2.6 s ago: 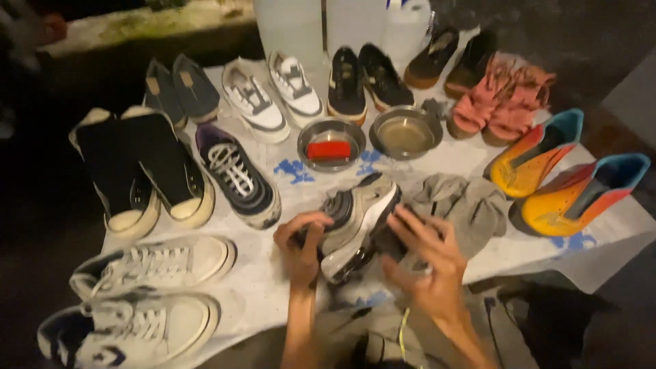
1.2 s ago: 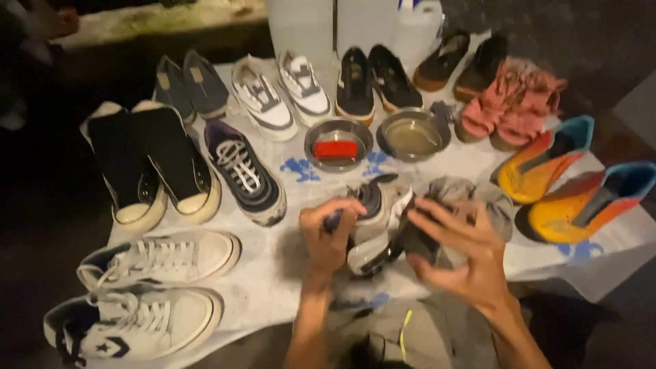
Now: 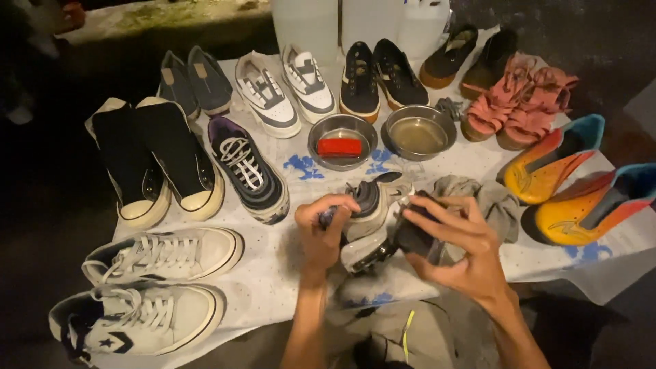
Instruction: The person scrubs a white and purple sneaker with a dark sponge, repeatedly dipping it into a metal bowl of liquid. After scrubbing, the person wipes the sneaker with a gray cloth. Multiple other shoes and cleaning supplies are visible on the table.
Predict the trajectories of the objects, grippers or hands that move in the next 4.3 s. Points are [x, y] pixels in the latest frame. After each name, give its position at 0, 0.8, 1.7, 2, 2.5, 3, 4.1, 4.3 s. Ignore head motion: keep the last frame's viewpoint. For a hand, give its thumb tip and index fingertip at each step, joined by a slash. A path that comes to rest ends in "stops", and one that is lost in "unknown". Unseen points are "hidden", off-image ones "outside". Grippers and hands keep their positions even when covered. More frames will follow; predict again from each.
white and purple sneaker: [373, 225] [373, 214] [384, 176] [316, 203] [303, 211] [292, 217] [347, 182] [359, 174]
dark scrubbing sponge: [418, 230] [421, 226] [475, 207] [445, 118] [332, 130] [333, 130] [336, 136] [336, 136]
gray cloth: [480, 205] [480, 205] [480, 205] [480, 205] [480, 205] [480, 205] [469, 208] [466, 203]
left hand: [347, 204]/[359, 209] [336, 198]/[347, 203] [357, 133]/[369, 123] [259, 161]/[265, 142] [233, 169]/[266, 177] [222, 179]/[255, 188] [323, 153]/[327, 151] [338, 137]/[339, 132]
right hand: [405, 250]/[408, 212] [398, 244]/[423, 206] [461, 223]/[490, 177] [439, 106]/[439, 104] [317, 123]/[345, 133] [340, 137]/[347, 130] [435, 239]/[449, 198] [471, 220]/[463, 196]

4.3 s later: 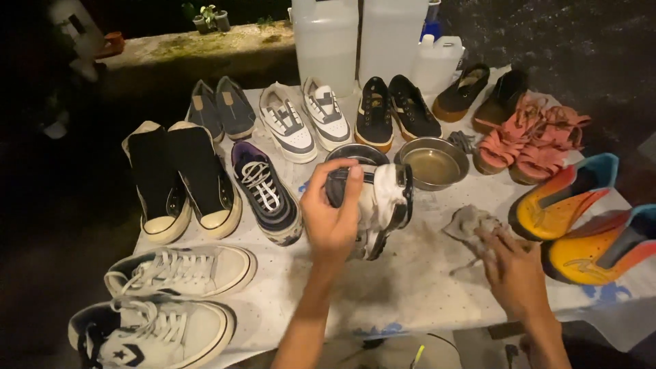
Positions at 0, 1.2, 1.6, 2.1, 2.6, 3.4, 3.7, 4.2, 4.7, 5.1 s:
white and purple sneaker: [375, 205] [416, 255] [419, 241] [426, 242] [410, 202] [418, 196] [396, 203] [387, 197] [390, 193] [390, 193]
gray cloth: [480, 236] [459, 251] [450, 209] [475, 215] [507, 272] [453, 213] [425, 257] [416, 233] [412, 232] [414, 223]
left hand: [356, 171]/[358, 165] [391, 196]/[395, 221] [414, 177]/[415, 183] [450, 157]/[463, 161] [387, 138]/[402, 136] [394, 162]/[394, 157] [358, 161]/[363, 154] [344, 158]/[359, 155] stops
right hand: [485, 254]/[477, 229] [471, 234]/[434, 219] [466, 234]/[437, 209] [446, 236]/[444, 223] [488, 269]/[483, 267] [445, 234]/[453, 212] [420, 247]/[420, 235] [407, 245]/[408, 229] [407, 248]/[408, 232] [412, 237]/[413, 223]

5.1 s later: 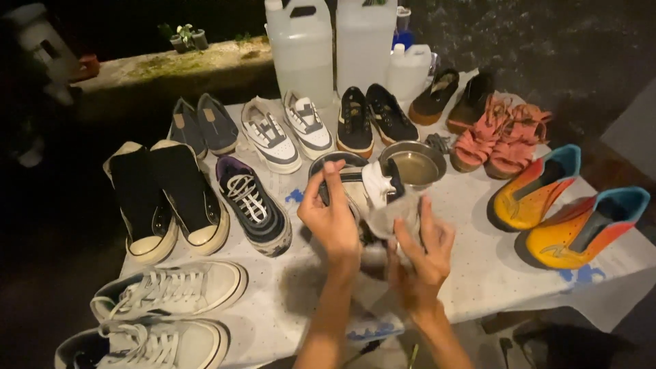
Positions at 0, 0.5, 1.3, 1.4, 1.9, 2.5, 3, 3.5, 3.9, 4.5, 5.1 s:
white and purple sneaker: [371, 195] [367, 199] [380, 210] [378, 207] [385, 225] [391, 260] [389, 256] [396, 257] [399, 258] [392, 233] [373, 201]
gray cloth: [398, 223] [402, 224] [418, 247] [416, 228] [423, 254] [433, 265] [442, 287] [452, 271] [449, 282] [448, 220] [418, 255]
left hand: [329, 165]/[342, 163] [330, 174]/[339, 169] [361, 192]/[352, 190] [366, 197]/[354, 191] [366, 221]/[355, 212] [391, 278]/[394, 275] [365, 260]/[365, 268] [392, 278]/[405, 280] [387, 262]/[401, 267] [368, 212]/[388, 215] [362, 164]/[350, 161]
right hand: [395, 236]/[395, 222] [398, 243]/[400, 219] [411, 251]/[413, 233] [411, 241]/[416, 221] [417, 273]/[419, 249] [452, 290]/[425, 236] [430, 312]/[421, 296] [434, 295]/[433, 248] [438, 299]/[437, 256] [430, 251]/[423, 213] [422, 267]/[413, 243]

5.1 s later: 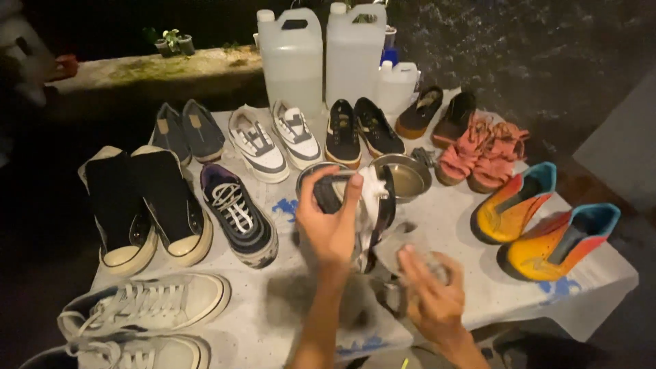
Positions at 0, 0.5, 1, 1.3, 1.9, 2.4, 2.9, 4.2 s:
white and purple sneaker: [364, 210] [383, 174] [350, 163] [350, 168] [340, 184] [347, 216] [353, 261] [371, 260]
gray cloth: [408, 264] [415, 223] [402, 248] [408, 250] [395, 283] [440, 285] [438, 282] [434, 275]
left hand: [354, 172]/[341, 169] [372, 126]/[355, 127] [317, 107]/[305, 114] [301, 114]/[292, 117] [243, 146]/[270, 130] [282, 185]/[292, 193] [341, 239]/[339, 203] [374, 230]/[378, 184]
right hand: [412, 276]/[403, 252] [400, 227]/[392, 200] [393, 273]/[389, 244] [404, 253]/[392, 238] [427, 238]/[425, 229] [477, 282]/[482, 268] [459, 304]/[448, 274] [446, 300]/[411, 273]

